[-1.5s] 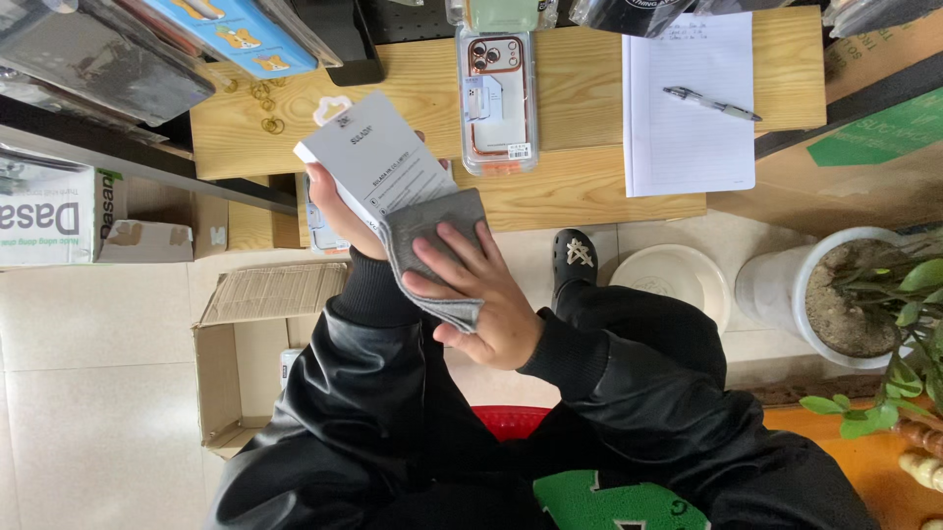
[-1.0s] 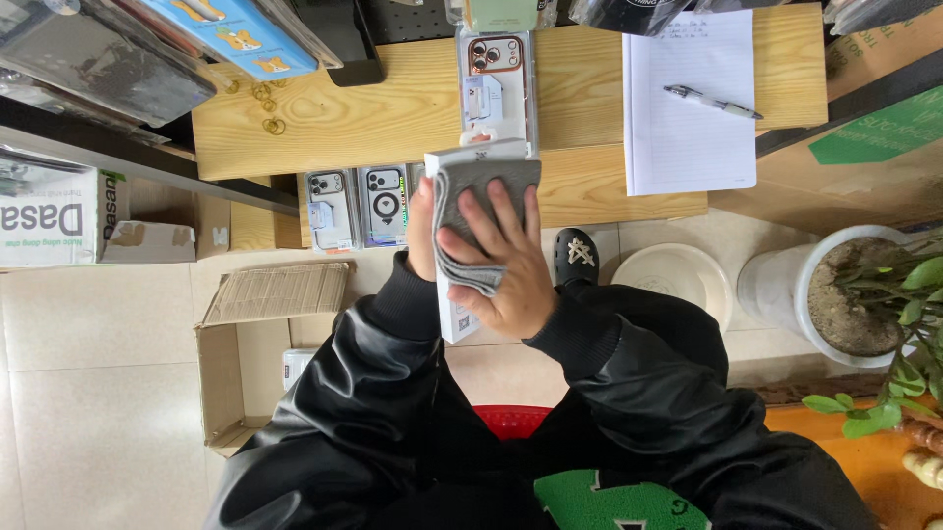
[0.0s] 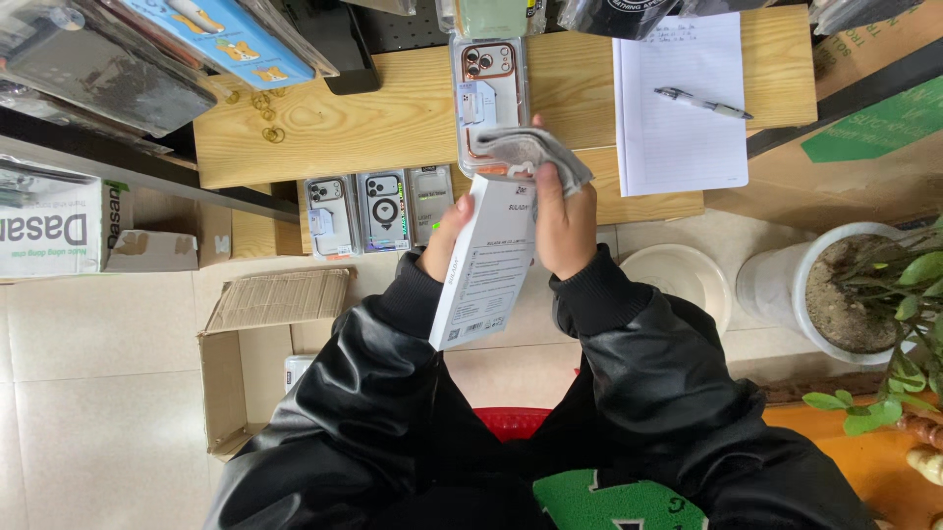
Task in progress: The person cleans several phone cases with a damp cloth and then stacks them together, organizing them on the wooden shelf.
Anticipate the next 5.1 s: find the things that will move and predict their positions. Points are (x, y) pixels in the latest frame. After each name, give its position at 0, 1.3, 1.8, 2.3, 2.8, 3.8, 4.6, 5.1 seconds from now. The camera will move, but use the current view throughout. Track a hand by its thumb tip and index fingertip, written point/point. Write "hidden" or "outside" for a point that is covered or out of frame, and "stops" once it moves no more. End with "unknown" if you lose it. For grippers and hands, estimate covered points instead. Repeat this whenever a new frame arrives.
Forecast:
gray cleaning cloth: (536, 153) (529, 200) (517, 196) (513, 192) (531, 198) (507, 194) (574, 149) (588, 149)
white boxed phone case with black ring: (488, 258) (492, 111) (478, 101) (476, 96) (484, 88) stops
left hand: (466, 204)/(516, 223) (491, 174)/(472, 134) (502, 187)/(482, 153) (502, 182)/(483, 143) (487, 189)/(469, 149) (485, 183)/(476, 168) (499, 230)/(486, 253) (411, 209)/(393, 241)
right hand: (555, 175)/(538, 126) (563, 137)/(523, 151) (534, 137)/(512, 134) (525, 135)/(509, 122) (538, 155)/(533, 181) (527, 161)/(518, 181) (638, 137)/(609, 110) (649, 112)/(607, 100)

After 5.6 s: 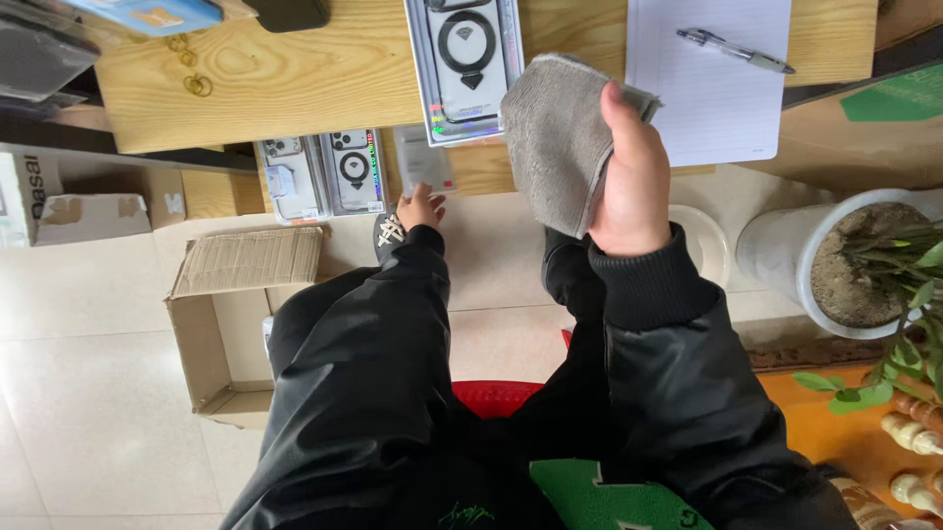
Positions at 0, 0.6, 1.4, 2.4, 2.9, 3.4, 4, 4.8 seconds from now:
gray cleaning cloth: (564, 138) (630, 101) (559, 139) (502, 192) (442, 260) (520, 186) (514, 184) (555, 181)
clear Likgus phone case package: (423, 159) (531, 237) (499, 208) (479, 228) (367, 182) (483, 221) (503, 232) (476, 228)
left hand: (427, 189)/(426, 190) (527, 225)/(502, 239) (533, 221)/(528, 179) (437, 182)/(465, 158) (335, 140)/(443, 112) (458, 154)/(508, 134) (469, 191)/(496, 168) (439, 167)/(531, 155)
right hand: (613, 97)/(573, 85) (691, 67)/(664, 69) (570, 139)/(554, 148) (465, 271)/(454, 200) (447, 338)/(406, 307) (553, 274)/(500, 188) (499, 254)/(473, 185) (572, 200)/(545, 154)

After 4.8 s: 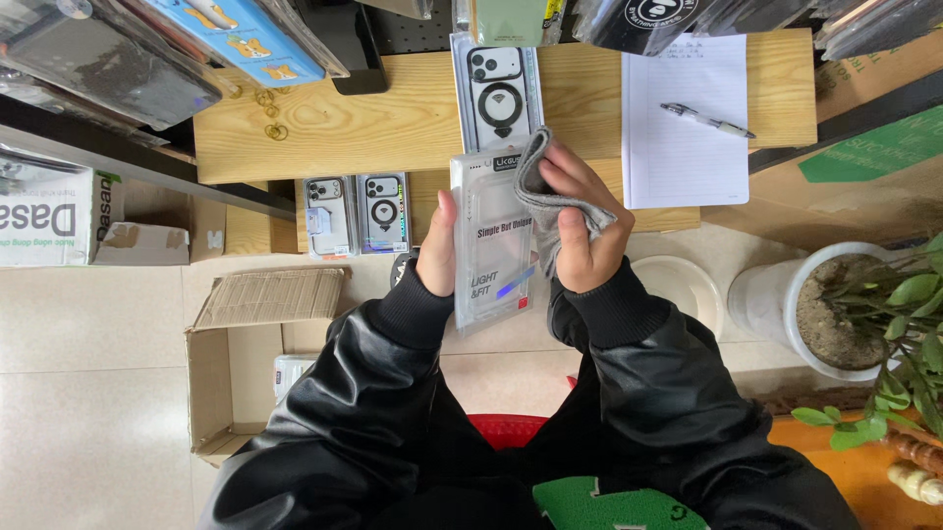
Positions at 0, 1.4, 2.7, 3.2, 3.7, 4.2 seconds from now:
gray cleaning cloth: (554, 199) (561, 187) (459, 270) (567, 204) (515, 192) (463, 253)
clear Likgus phone case package: (494, 238) (484, 227) (420, 186) (461, 217) (501, 250) (451, 213)
left hand: (440, 184)/(530, 173) (424, 185)/(518, 181) (349, 168)/(443, 138) (408, 168)/(482, 158) (455, 194)/(499, 175) (398, 166)/(477, 162)
right hand: (571, 217)/(544, 172) (574, 197)/(568, 178) (444, 345)/(408, 306) (585, 218)/(578, 189) (488, 257)/(473, 191) (445, 319)/(409, 275)

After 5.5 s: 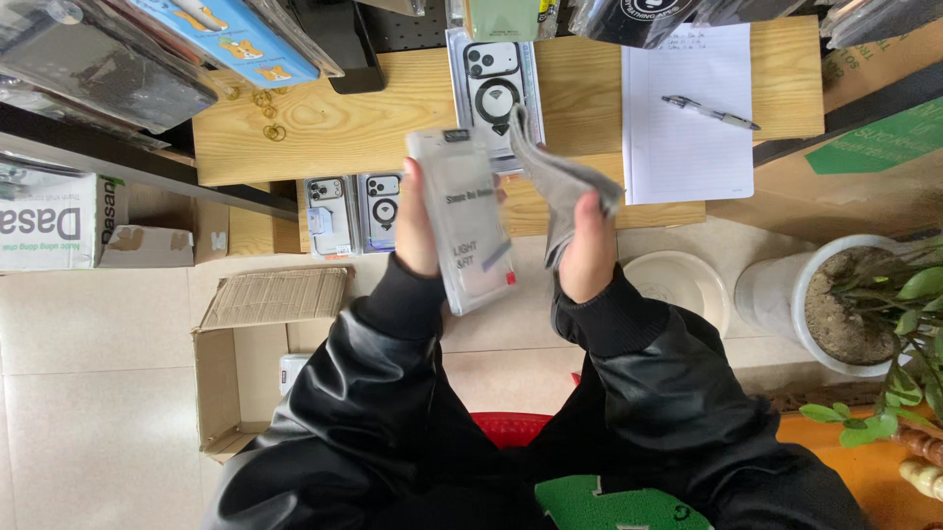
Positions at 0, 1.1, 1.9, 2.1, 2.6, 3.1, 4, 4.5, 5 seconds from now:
gray cleaning cloth: (563, 185) (442, 274) (476, 282) (547, 217) (501, 218) (498, 242) (486, 229) (515, 243) (587, 192)
clear Likgus phone case package: (461, 218) (424, 194) (394, 180) (411, 184) (448, 195) (377, 181) (424, 171) (377, 167) (510, 242)
left hand: (405, 160)/(479, 159) (357, 158)/(430, 143) (314, 157)/(390, 123) (343, 163)/(392, 120) (410, 224)/(463, 152) (305, 182)/(353, 122) (399, 160)/(384, 137) (317, 144)/(356, 123) (459, 180)/(512, 176)
right hand: (592, 212)/(563, 174) (426, 349)/(395, 299) (496, 300)/(456, 276) (575, 191)/(555, 179) (504, 241)/(494, 178) (508, 216)/(482, 195) (495, 260)/(467, 220) (520, 246)/(489, 209) (615, 213)/(568, 153)

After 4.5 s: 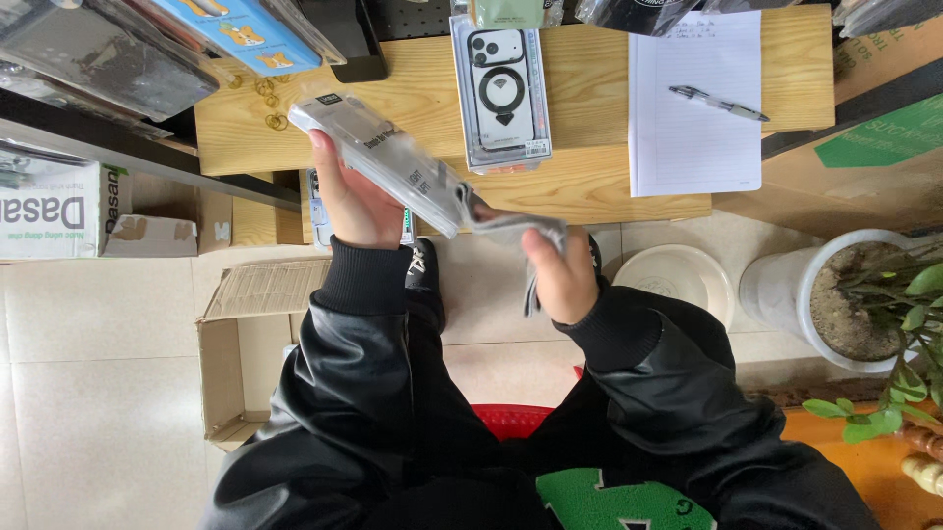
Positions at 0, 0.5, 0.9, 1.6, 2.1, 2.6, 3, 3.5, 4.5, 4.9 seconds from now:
gray cleaning cloth: (516, 236) (589, 184) (555, 205) (525, 267) (587, 196) (525, 216) (520, 246) (576, 185) (530, 215) (519, 243)
clear Likgus phone case package: (377, 158) (510, 234) (500, 237) (428, 179) (506, 221) (462, 195) (410, 169) (417, 168) (466, 199) (415, 171)
left hand: (316, 134)/(356, 113) (459, 172)/(513, 167) (457, 163)/(507, 156) (379, 158)/(400, 145) (442, 169)/(474, 160) (389, 170)/(415, 155) (349, 153)/(363, 149) (346, 147)/(379, 128) (407, 158)/(429, 141) (360, 152)/(374, 141)
right hand: (520, 238)/(490, 201) (617, 205)/(570, 144) (566, 250)/(528, 190) (558, 312)/(492, 273) (631, 205)/(560, 147) (529, 248)/(495, 206) (532, 264)/(487, 233) (659, 146)/(600, 120) (530, 249)/(508, 182) (526, 269)/(489, 211)

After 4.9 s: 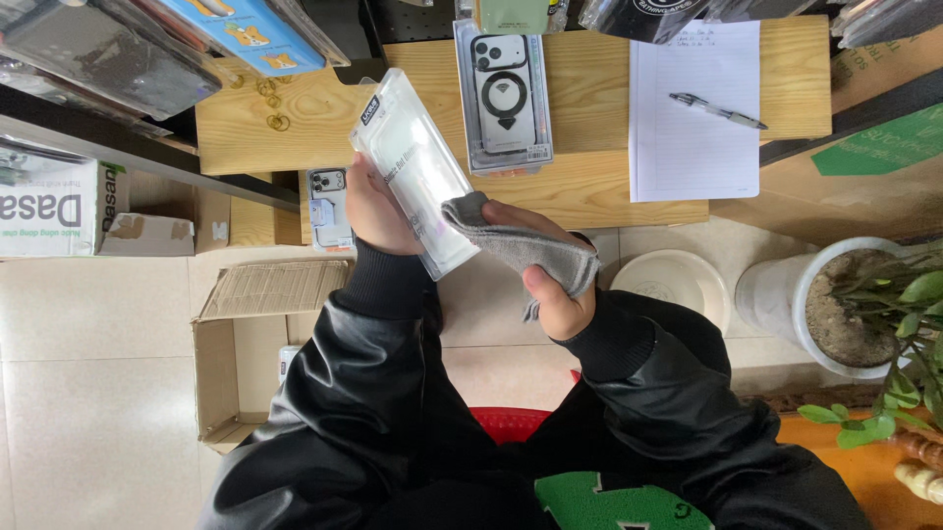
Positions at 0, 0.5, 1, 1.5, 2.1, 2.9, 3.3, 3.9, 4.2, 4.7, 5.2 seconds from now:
gray cleaning cloth: (522, 247) (540, 246) (539, 216) (569, 185) (497, 239) (579, 193) (538, 183) (480, 239) (463, 266) (564, 205) (518, 200)
clear Likgus phone case package: (417, 174) (396, 162) (372, 144) (515, 204) (468, 168) (450, 176) (500, 208) (459, 171) (403, 164) (455, 179) (495, 187)
left hand: (363, 154)/(376, 143) (321, 166)/(355, 127) (340, 169)/(378, 109) (557, 238)/(517, 158) (452, 174)/(435, 131) (462, 169)/(420, 128) (533, 219)/(487, 153) (434, 173)/(436, 129) (367, 147)/(417, 147) (467, 171)/(425, 138) (522, 211)/(473, 139)
right hand: (529, 273)/(492, 215) (539, 262)/(504, 210) (563, 223)/(580, 187) (552, 235)/(568, 150) (492, 278)/(476, 225) (601, 208)/(622, 182) (525, 236)/(527, 168) (470, 295)/(453, 248) (459, 315)/(442, 277) (576, 223)/(586, 190) (509, 250)/(500, 189)

